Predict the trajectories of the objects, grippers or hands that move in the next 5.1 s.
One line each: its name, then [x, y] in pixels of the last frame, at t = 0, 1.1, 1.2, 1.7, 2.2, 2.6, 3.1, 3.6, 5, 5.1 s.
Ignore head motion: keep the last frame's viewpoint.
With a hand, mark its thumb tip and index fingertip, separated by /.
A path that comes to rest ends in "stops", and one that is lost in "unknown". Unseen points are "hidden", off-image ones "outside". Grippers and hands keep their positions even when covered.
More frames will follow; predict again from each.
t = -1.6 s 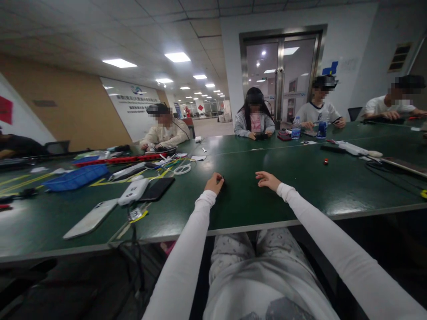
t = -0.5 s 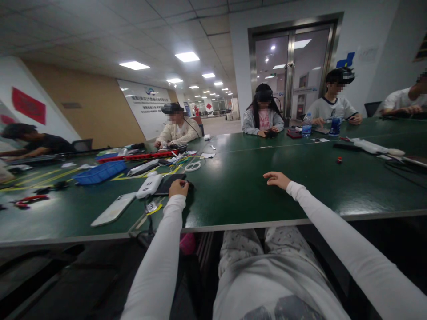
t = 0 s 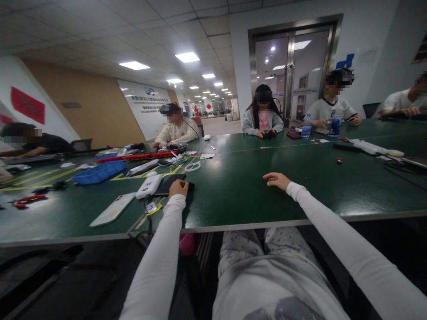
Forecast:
small black device: [191, 187] [192, 186] [195, 186] [256, 179] [265, 180] [264, 179] [262, 182] [263, 181] [188, 189] [188, 189]
small metallic component: hidden hidden hidden hidden hidden hidden [235, 167] [256, 173] hidden hidden
left hand: [187, 183]/[185, 183] [192, 185]/[190, 184] [197, 185]/[195, 184] [258, 181]/[258, 178] [262, 179]/[262, 176] [259, 176]/[258, 173] [237, 168]/[235, 167] [258, 176]/[258, 174] [182, 186]/[181, 185] [183, 186]/[182, 185]

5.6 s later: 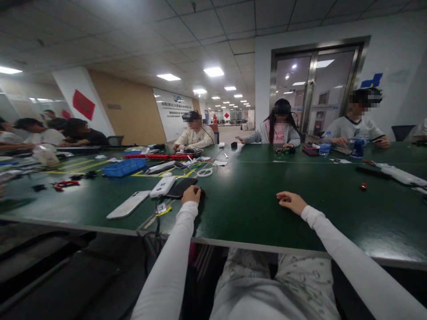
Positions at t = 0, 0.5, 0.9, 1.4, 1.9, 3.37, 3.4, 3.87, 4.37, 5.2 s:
small black device: [201, 194] [202, 193] [202, 192] [203, 191] [206, 192] [284, 191] [284, 191] [283, 191] [283, 192] [242, 190]
small metallic component: hidden hidden hidden hidden hidden [276, 190] [276, 190] [274, 189] [258, 176] hidden
left hand: [201, 190]/[199, 189] [202, 190]/[200, 189] [203, 191]/[202, 189] [202, 191]/[202, 188] [206, 192]/[207, 188] [279, 194]/[283, 188] [279, 194]/[283, 188] [279, 192]/[280, 187] [262, 178]/[257, 176] unknown
right hand: [281, 203]/[277, 195] [282, 203]/[278, 196] [282, 203]/[278, 196] [283, 203]/[279, 196] [283, 202]/[279, 195] [282, 202]/[281, 179] [282, 202]/[281, 179] [283, 203]/[282, 181] [282, 204]/[282, 184] [300, 219]/[290, 204]

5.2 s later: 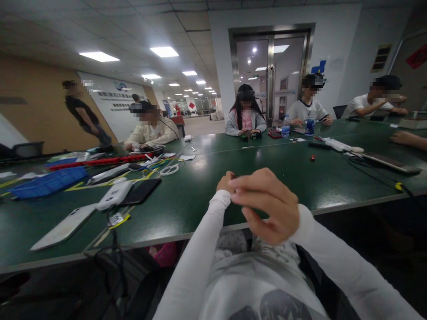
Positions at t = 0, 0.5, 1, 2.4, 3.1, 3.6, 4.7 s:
small black device: [209, 185] [187, 188] [162, 193] [245, 182] [244, 182] [245, 181] [236, 181]

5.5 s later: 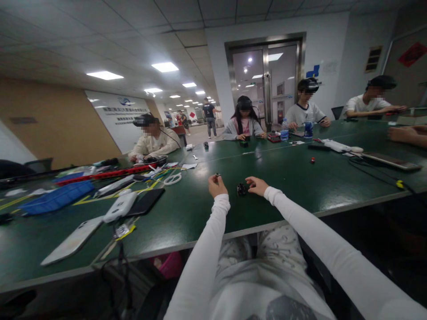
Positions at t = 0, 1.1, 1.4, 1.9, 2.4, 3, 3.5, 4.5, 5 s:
small black device: [243, 188] [178, 199] [172, 201] [173, 203] [173, 203] [174, 203] [174, 203] [248, 191] [249, 190]
left hand: [220, 178]/[217, 176] [179, 198]/[177, 196] [173, 200]/[171, 198] [171, 201]/[168, 201] [172, 201]/[168, 201] [172, 200]/[168, 202] [173, 201]/[169, 202] [244, 191]/[244, 188] [245, 191]/[245, 188]
right hand: [250, 191]/[246, 180] [250, 191]/[246, 183] [251, 192]/[247, 185] [251, 193]/[247, 186] [251, 193]/[247, 186] [251, 193]/[247, 187] [251, 193]/[247, 187] [249, 199]/[244, 182] [248, 199]/[244, 183]

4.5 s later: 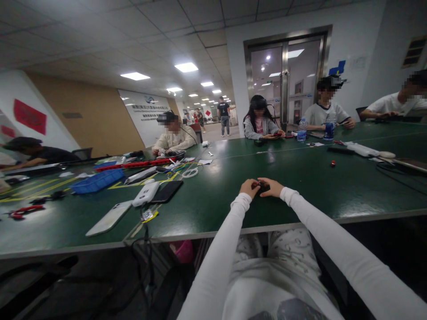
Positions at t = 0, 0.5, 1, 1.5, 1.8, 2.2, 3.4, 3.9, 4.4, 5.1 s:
small black device: [262, 188] [262, 187] [261, 187] [263, 184] [262, 184] [224, 184] [184, 194] [190, 192] stops
small metallic component: hidden hidden [233, 175] [256, 180] hidden hidden hidden hidden hidden hidden
left hand: [258, 187]/[258, 184] [259, 188]/[258, 185] [234, 176]/[232, 174] [257, 183]/[257, 179] [258, 186]/[258, 181] [223, 185]/[223, 182] [178, 191]/[175, 190] [190, 189]/[188, 187] stops

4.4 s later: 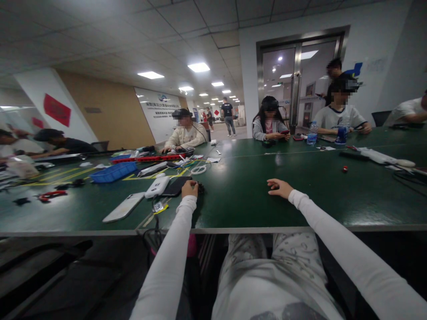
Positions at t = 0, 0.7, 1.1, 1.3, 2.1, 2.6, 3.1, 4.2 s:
small black device: [199, 188] [200, 187] [199, 186] [199, 185] [200, 186] [247, 184] [268, 187] [269, 189]
left hand: [196, 184]/[195, 183] [199, 185]/[198, 184] [200, 186]/[199, 184] [200, 186]/[199, 184] [201, 187]/[201, 185] [248, 185]/[248, 183] [266, 187]/[267, 184] [249, 173]/[248, 171]

